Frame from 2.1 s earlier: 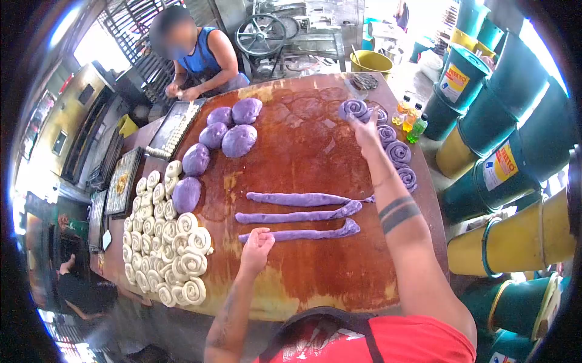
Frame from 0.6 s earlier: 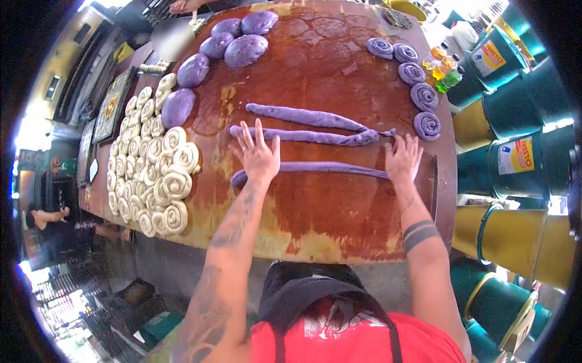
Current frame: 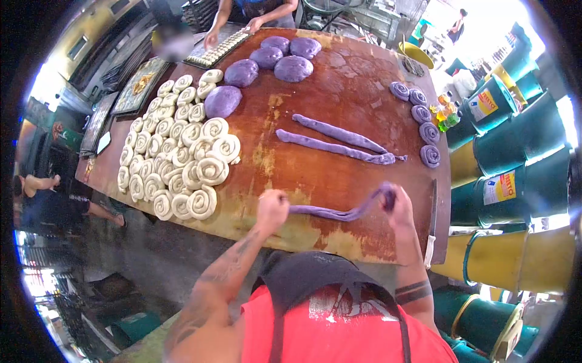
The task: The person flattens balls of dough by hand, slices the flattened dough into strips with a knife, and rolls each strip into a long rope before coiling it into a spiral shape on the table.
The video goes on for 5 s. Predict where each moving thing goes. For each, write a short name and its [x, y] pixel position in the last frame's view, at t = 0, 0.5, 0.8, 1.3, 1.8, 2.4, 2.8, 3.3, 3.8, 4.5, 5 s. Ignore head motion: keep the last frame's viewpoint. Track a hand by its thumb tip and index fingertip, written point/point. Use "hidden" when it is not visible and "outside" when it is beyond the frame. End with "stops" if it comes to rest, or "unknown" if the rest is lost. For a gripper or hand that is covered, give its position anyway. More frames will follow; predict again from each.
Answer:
purple dough strip: [338, 215] [311, 213] [300, 195] [310, 195] [401, 103] [404, 107] stops
purple dough strip: [334, 148] [334, 148] [334, 148] [334, 148] [334, 148] [344, 150] [342, 200] [351, 190] [342, 230] [333, 208] [310, 204]
left hand: [287, 204]/[284, 190] [282, 218]/[282, 202] [260, 184]/[257, 175] [310, 193]/[306, 186] [328, 133]/[324, 129] [317, 137]/[313, 134] [339, 197]/[337, 177] [319, 163]/[310, 146] [296, 217]/[289, 195] [276, 198]/[274, 190] [286, 205]/[285, 190]
right hand: [390, 186]/[380, 189] [330, 178]/[323, 183] [304, 232]/[307, 224] [321, 198]/[323, 183] [413, 103]/[422, 103] [380, 167]/[381, 169] [369, 193]/[373, 181] [388, 183]/[396, 171] [395, 225]/[406, 210] [398, 190]/[386, 195] [320, 158]/[313, 162]

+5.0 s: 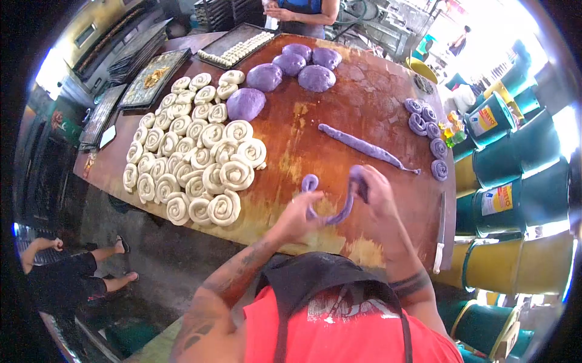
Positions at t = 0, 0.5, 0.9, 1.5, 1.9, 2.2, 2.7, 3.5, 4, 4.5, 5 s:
purple dough strip: [341, 213] [329, 195] [317, 182] [307, 185] [368, 201] [430, 136] [422, 139] stops
purple dough strip with a thin tail: [366, 147] [366, 147] [366, 147] [366, 147] [366, 147] [366, 147] [364, 152] [362, 227] [364, 214] [368, 192] [361, 213]
left hand: [319, 214]/[317, 199] [284, 216]/[283, 210] [318, 216]/[317, 202] [307, 189]/[298, 183] [367, 194]/[364, 188] [387, 141]/[383, 138] [345, 148]/[340, 141] [350, 248]/[356, 226] [341, 210]/[340, 187] [318, 158]/[309, 142] [302, 221]/[300, 202]
right hand: [359, 170]/[351, 173] [364, 195]/[361, 193] [312, 139]/[304, 142] [314, 191]/[320, 181] [383, 203]/[384, 184] [446, 140]/[446, 134] [378, 168]/[377, 165] [359, 249]/[371, 225] [381, 223]/[390, 206] [408, 177]/[419, 164] [412, 222]/[419, 210]

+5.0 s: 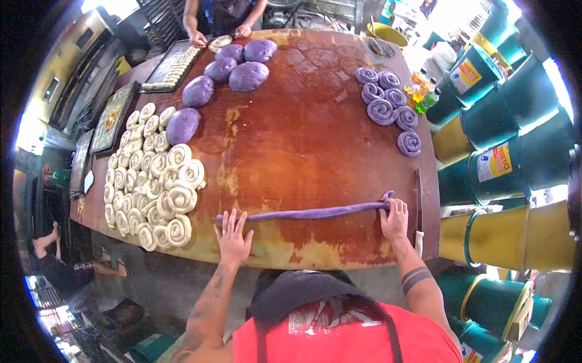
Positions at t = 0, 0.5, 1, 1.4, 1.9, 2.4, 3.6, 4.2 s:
purple dough strip with a thin tail: [311, 213] [294, 216] [257, 228] [260, 207] [267, 218] [385, 132] stops
large lump of purple dough: [248, 76] [248, 76] [248, 76] [248, 76] [248, 76] [248, 76] [266, 74] [308, 182]
left hand: [250, 231]/[243, 212] [235, 217]/[234, 212] [243, 236]/[242, 222] [213, 221]/[212, 212] [260, 216]/[257, 207] [288, 167]/[290, 160] [272, 75]/[263, 66] [271, 174]/[273, 171]
right hand: [381, 211]/[388, 195] [361, 206]/[356, 214] [267, 196]/[263, 203] [279, 227]/[288, 225] [276, 209]/[279, 197] [396, 132]/[404, 129] [336, 169]/[351, 155] [292, 208]/[302, 171]

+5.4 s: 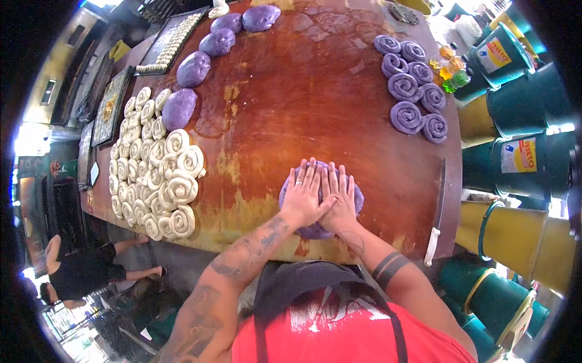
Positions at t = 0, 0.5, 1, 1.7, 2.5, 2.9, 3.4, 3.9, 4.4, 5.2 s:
left hand: [332, 198]/[317, 166] [327, 219]/[323, 186] [334, 212]/[338, 184] [340, 204]/[337, 172] [325, 178]/[322, 146] [306, 210]/[308, 179] [326, 222]/[330, 194] [347, 235]/[356, 207] [369, 213]/[374, 179] [327, 168]/[311, 142]
right hand: [317, 200]/[324, 169] [312, 218]/[332, 183] [321, 204]/[325, 182] [325, 191]/[331, 165] [305, 177]/[306, 143] [286, 202]/[289, 172] [306, 211]/[315, 187] [329, 217]/[338, 196] [349, 204]/[356, 176] [315, 168]/[315, 138]

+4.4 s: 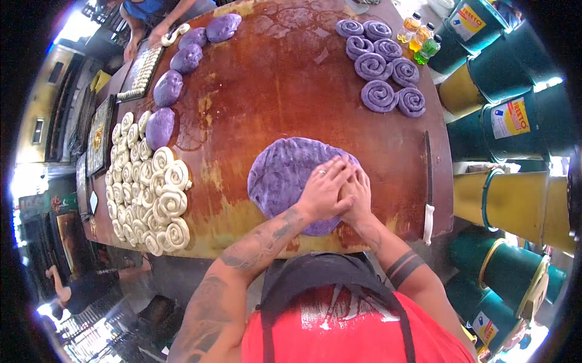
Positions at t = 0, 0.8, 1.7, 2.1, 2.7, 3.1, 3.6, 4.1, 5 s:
left hand: [352, 199]/[352, 163] [302, 160]/[284, 138] [275, 207]/[261, 176] [275, 226]/[263, 194] [310, 224]/[308, 191] [339, 225]/[344, 198] [352, 205]/[357, 181] [347, 172]/[344, 143] [304, 157]/[297, 130]
right hand: [332, 193]/[336, 164] [294, 162]/[288, 133] [266, 199]/[265, 173] [267, 217]/[266, 190] [296, 215]/[300, 190] [320, 217]/[323, 193] [331, 196]/[335, 172] [326, 173]/[330, 144] [287, 164]/[286, 134]

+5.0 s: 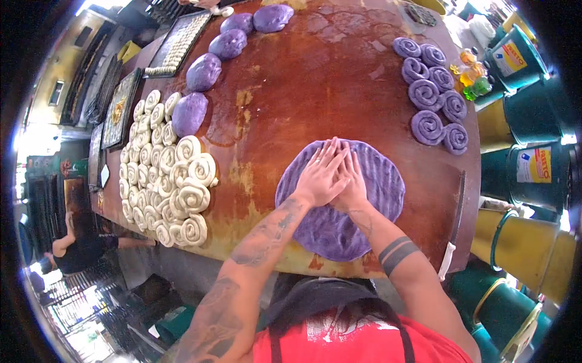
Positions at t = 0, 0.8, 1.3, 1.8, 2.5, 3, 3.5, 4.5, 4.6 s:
long knife with white handle: [455, 227] [455, 227] [455, 227] [455, 227] [455, 227] [455, 227] [454, 224] [317, 152] [330, 151]
left hand: [346, 178]/[343, 148] [312, 208]/[306, 174] [298, 219]/[298, 190] [335, 238]/[333, 204] [357, 177]/[349, 147] [380, 168]/[368, 142] [346, 245]/[350, 218] [287, 258]/[276, 244] [292, 250]/[282, 234]
right hand: [326, 180]/[330, 148] [293, 201]/[294, 168] [281, 210]/[288, 185] [326, 228]/[334, 199] [352, 177]/[360, 150] [364, 188]/[380, 160] [447, 243]/[459, 235] [330, 156]/[301, 152] [347, 156]/[318, 150]

